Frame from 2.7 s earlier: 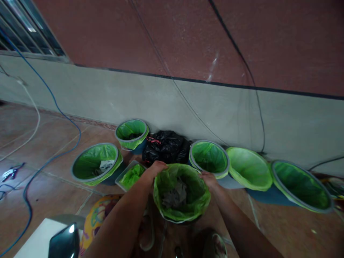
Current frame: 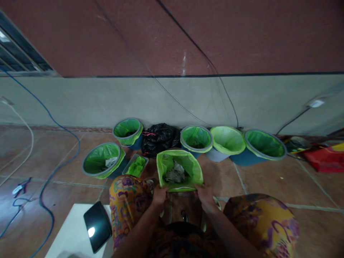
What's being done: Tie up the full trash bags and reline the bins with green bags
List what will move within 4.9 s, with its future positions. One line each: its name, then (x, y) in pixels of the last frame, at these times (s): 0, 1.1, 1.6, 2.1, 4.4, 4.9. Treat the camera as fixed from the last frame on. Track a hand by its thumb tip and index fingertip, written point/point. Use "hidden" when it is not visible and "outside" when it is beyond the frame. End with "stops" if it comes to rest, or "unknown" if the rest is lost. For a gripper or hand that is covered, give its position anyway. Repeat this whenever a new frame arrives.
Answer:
left hand: (167, 188)/(167, 189) (177, 189)/(176, 195) (185, 199)/(183, 206) (181, 203)/(181, 190) (180, 188)/(181, 183) (186, 175)/(188, 177)

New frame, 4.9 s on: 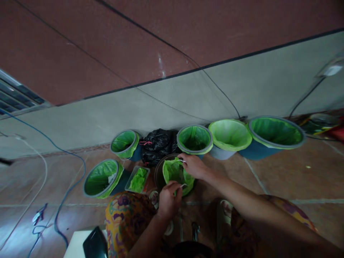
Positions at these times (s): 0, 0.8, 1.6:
left hand: (180, 188)/(185, 189) (170, 173)/(170, 166) (168, 165)/(169, 171)
right hand: (184, 163)/(177, 158) (169, 164)/(173, 171) (189, 171)/(191, 174)

